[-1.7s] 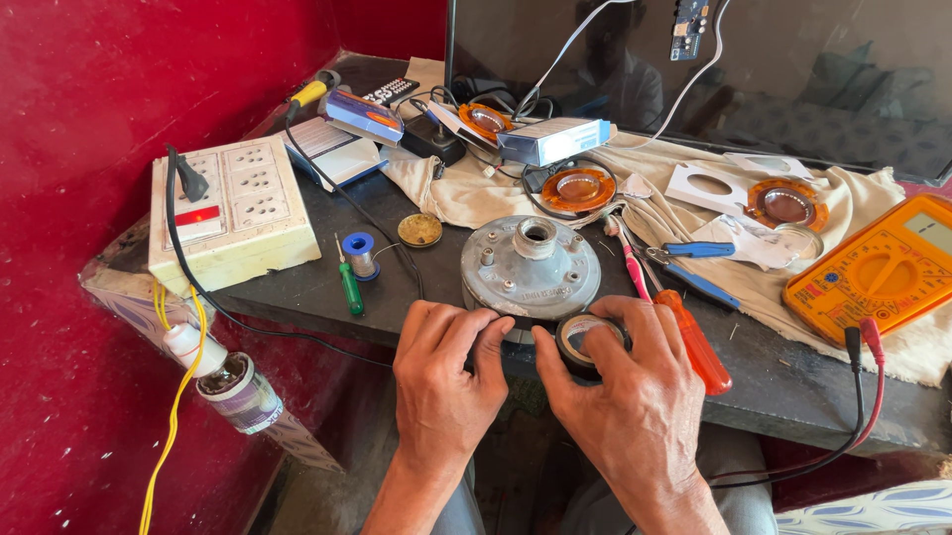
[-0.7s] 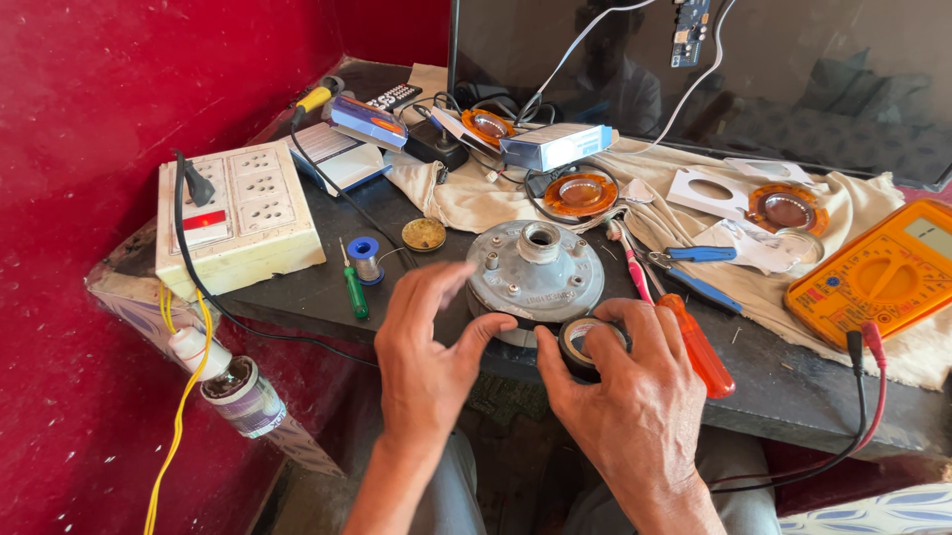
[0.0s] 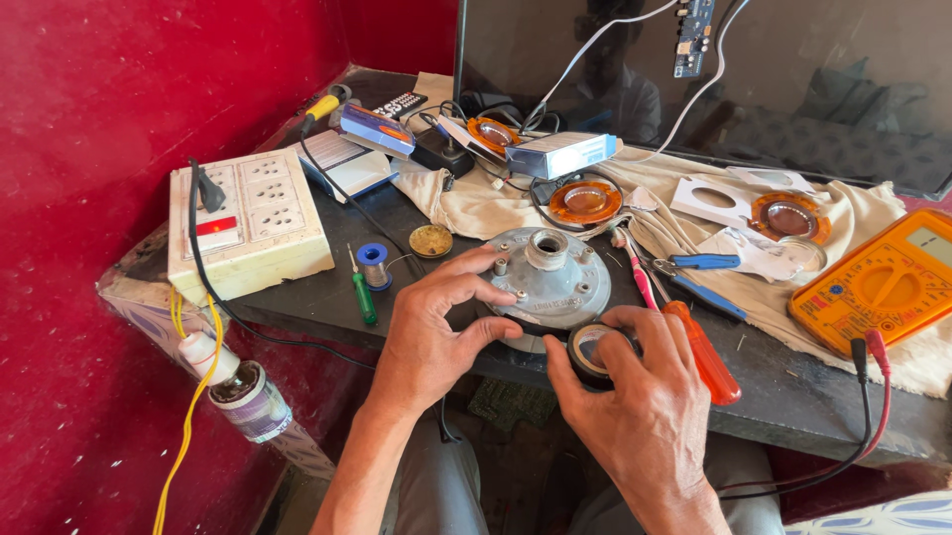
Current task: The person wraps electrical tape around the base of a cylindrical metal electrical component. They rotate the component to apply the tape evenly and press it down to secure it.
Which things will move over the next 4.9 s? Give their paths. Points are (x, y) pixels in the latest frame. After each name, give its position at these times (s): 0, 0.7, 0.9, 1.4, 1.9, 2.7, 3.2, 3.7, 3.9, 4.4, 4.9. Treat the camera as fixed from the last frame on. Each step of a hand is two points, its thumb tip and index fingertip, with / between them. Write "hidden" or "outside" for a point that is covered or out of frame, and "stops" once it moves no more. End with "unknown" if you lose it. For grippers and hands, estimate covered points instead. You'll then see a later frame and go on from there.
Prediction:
round grey metal speaker driver: (543, 285) (546, 287) (547, 288) (556, 293) (558, 300) stops
roll of black electrical tape: (602, 354) (605, 354) (606, 357) (609, 362) (638, 343) (647, 298) (642, 305) (639, 312) (636, 323) (644, 306) (637, 294)
left hand: (523, 335)/(510, 298) (527, 313)/(508, 304) (554, 345)/(503, 300) (551, 364)/(589, 239) (548, 358)/(578, 264) (545, 357)/(579, 265) (527, 358)/(574, 273) (584, 357)/(547, 232) (568, 355)/(560, 250) (557, 361)/(566, 267) (555, 362)/(565, 267)
right hand: (556, 350)/(595, 357) (565, 373)/(618, 367) (581, 386)/(623, 367) (599, 407)/(620, 368) (623, 381)/(648, 344) (623, 333)/(649, 295) (610, 338)/(657, 309) (606, 343)/(664, 324) (616, 358)/(660, 332) (636, 343)/(657, 307) (625, 330)/(658, 302)

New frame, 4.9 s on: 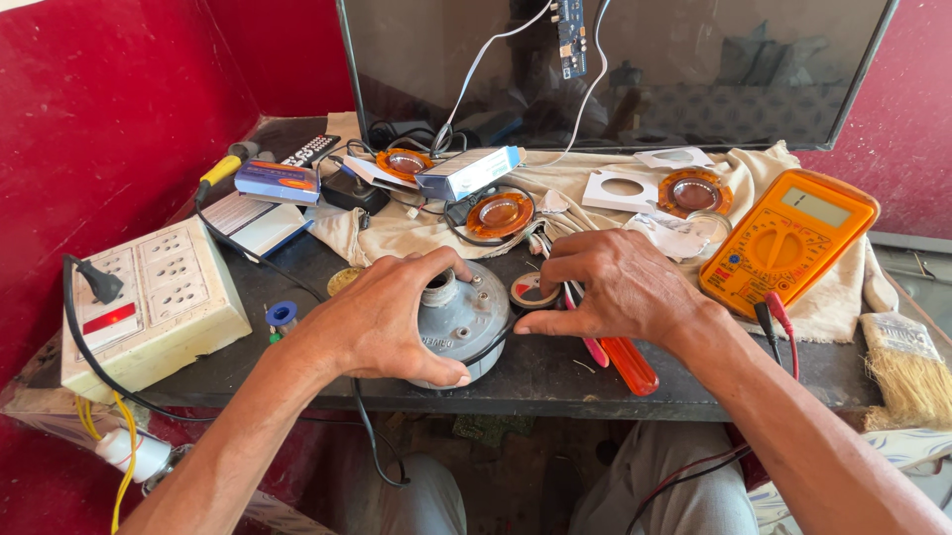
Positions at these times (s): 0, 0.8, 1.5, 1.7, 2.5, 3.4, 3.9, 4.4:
round grey metal speaker driver: (449, 320) (453, 321) (451, 328) (453, 327) (448, 329) (443, 332) stops
roll of black electrical tape: (535, 294) (539, 300) (542, 318) (537, 313) (528, 306) (532, 347) (530, 327) (522, 306)
left hand: (456, 380)/(461, 281) (498, 362)/(456, 274) (462, 387)/(475, 283) (458, 390)/(476, 285) (477, 391)/(471, 293) (466, 390)/(469, 283) (460, 391)/(470, 280) (448, 392)/(466, 287)
right hand: (527, 332)/(559, 298) (519, 335)/(552, 297) (531, 360)/(543, 318) (523, 353)/(543, 310) (507, 353)/(551, 304) (531, 394)/(531, 358) (524, 366)/(531, 328) (498, 352)/(520, 306)

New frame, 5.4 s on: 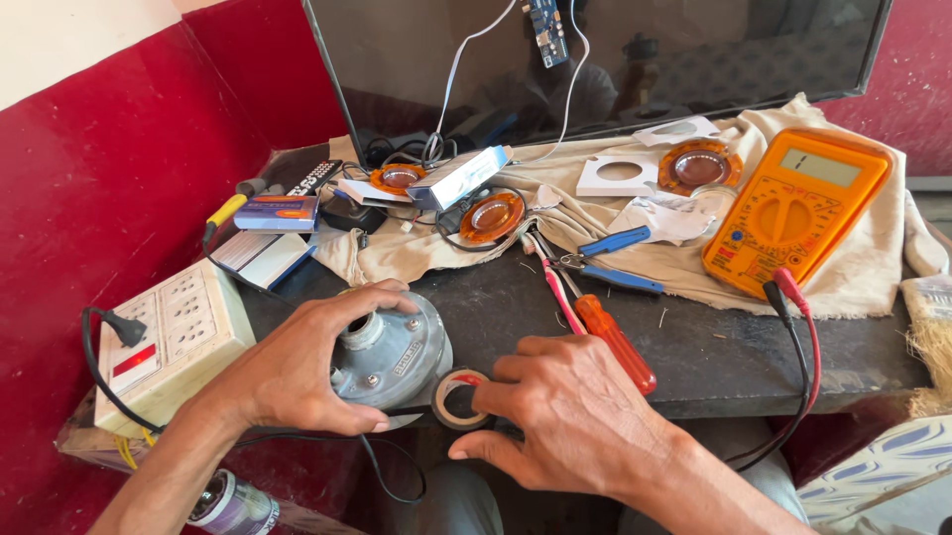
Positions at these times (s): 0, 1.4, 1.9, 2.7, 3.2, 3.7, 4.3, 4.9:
round grey metal speaker driver: (382, 355) (380, 358) (393, 345) (380, 348) (370, 349) (359, 353) stops
roll of black electrical tape: (464, 401) (463, 391) (448, 400) (469, 349) (477, 350) (485, 426) (477, 347) (484, 342)
left hand: (378, 427)/(408, 307) (358, 440)/(399, 278) (381, 417)/(426, 280) (364, 420)/(419, 283) (315, 440)/(431, 308) (323, 444)/(404, 334) (333, 435)/(398, 335) (329, 431)/(397, 337)
right hand: (457, 458)/(489, 408) (435, 423)/(477, 394) (440, 441)/(466, 400) (443, 384)/(470, 350) (451, 382)/(490, 358) (449, 451)/(497, 439) (453, 376)/(481, 339) (459, 377)/(490, 340)

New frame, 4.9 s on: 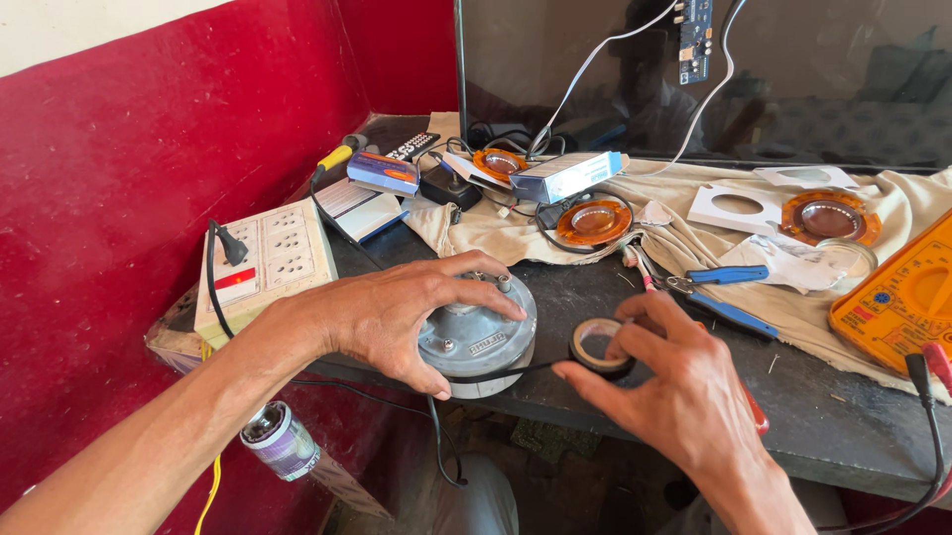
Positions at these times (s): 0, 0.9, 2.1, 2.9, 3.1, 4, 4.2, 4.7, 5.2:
round grey metal speaker driver: (473, 330) (478, 326) (470, 323) (466, 317) (466, 310) (470, 312) (473, 312) (473, 312) (465, 314)
roll of black electrical tape: (602, 346) (574, 320) (561, 316) (582, 320) (579, 322) (562, 321) (566, 308) (554, 305) (552, 323)
left hand: (432, 397)/(516, 320) (520, 380)/(482, 237) (458, 399)/(494, 205) (509, 374)/(403, 234) (486, 370)/(424, 231) (493, 360)/(483, 259) (495, 364)/(486, 258) (468, 369)/(500, 268) (496, 358)/(468, 265)
right hand: (569, 375)/(607, 346) (546, 347)/(590, 325) (534, 351)/(577, 320) (549, 349)/(587, 320) (549, 357)/(598, 335) (545, 354)/(577, 322) (543, 338)/(579, 314) (517, 343)/(574, 311) (525, 353)/(555, 322)

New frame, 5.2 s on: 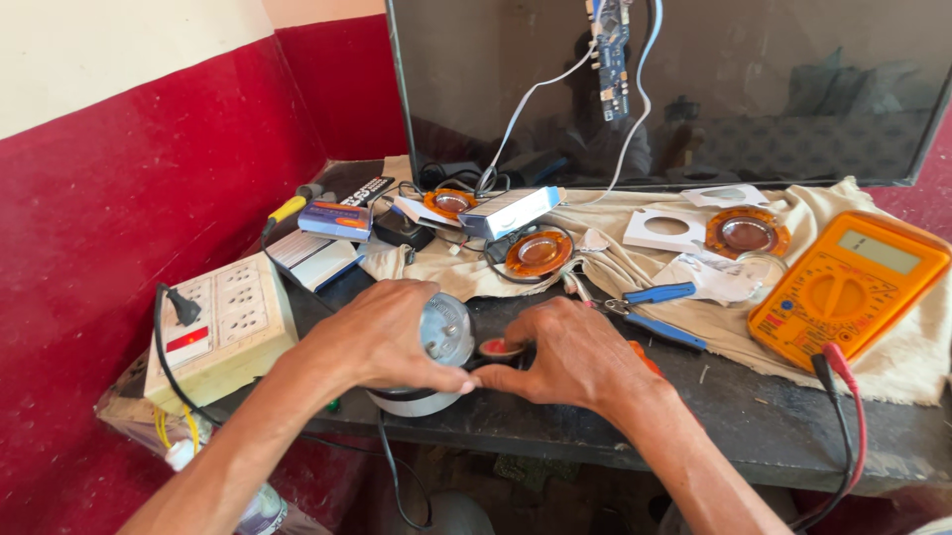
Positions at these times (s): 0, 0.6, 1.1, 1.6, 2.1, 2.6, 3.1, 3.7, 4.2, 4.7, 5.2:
roll of black electrical tape: (503, 352) (506, 344) (499, 332) (495, 339) (496, 332) (499, 324) (491, 323) (494, 317) (496, 327) stops
blue-handled wire cutters: (653, 309) (653, 309) (653, 309) (653, 309) (653, 309) (653, 309) (653, 309) (653, 309) (641, 307) (651, 269) (494, 309)
left hand: (450, 391)/(423, 301) (431, 406)/(441, 295) (419, 412)/(449, 300) (442, 389)/(437, 302) (425, 396)/(447, 309) (447, 384)/(446, 304) (432, 370)/(448, 307) (501, 333)/(504, 318) (499, 316)/(507, 312) (502, 325)/(503, 316) (497, 321)/(493, 314)
right hand: (477, 384)/(507, 350) (483, 378)/(512, 345) (473, 376)/(522, 335) (477, 378)/(519, 346) (466, 374)/(511, 337) (474, 362)/(519, 324) (477, 360)/(505, 324) (476, 363)/(516, 327) (690, 332)/(651, 275) (706, 301)/(662, 235) (571, 339)/(481, 276)

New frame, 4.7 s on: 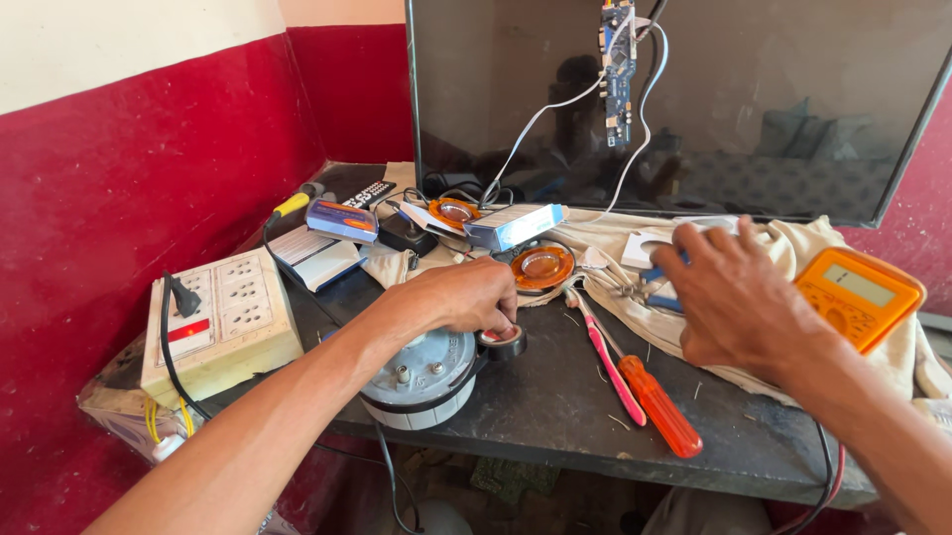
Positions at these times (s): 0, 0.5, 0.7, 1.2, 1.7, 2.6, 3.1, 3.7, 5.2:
round grey metal speaker driver: (416, 372) (416, 372) (416, 372) (416, 372) (416, 372) (416, 372) (416, 372) (416, 372) (407, 351)
roll of black electrical tape: (501, 340) (499, 339) (500, 339) (504, 336) (504, 336) (498, 343) (499, 342) (493, 341) (498, 316)
blue-handled wire cutters: (654, 290) (521, 318) (503, 314) (486, 302) (482, 305) (472, 312) (477, 311) hidden (589, 311)
left hand: (507, 335)/(506, 326) (502, 331)/(497, 323) (493, 325)/(491, 306) (493, 310)/(504, 293) (507, 313)/(520, 294) (527, 293)/(539, 276) (534, 279)/(550, 283) (531, 276)/(546, 277) (467, 390)/(444, 328)
right hand: (702, 323)/(664, 259) (584, 351)/(503, 287) (568, 345)/(492, 282) (557, 340)/(495, 290) (541, 336)/(493, 297) (497, 328)/(477, 308) (501, 323)/(469, 301) (497, 322)/(485, 303) (488, 358)/(481, 361)

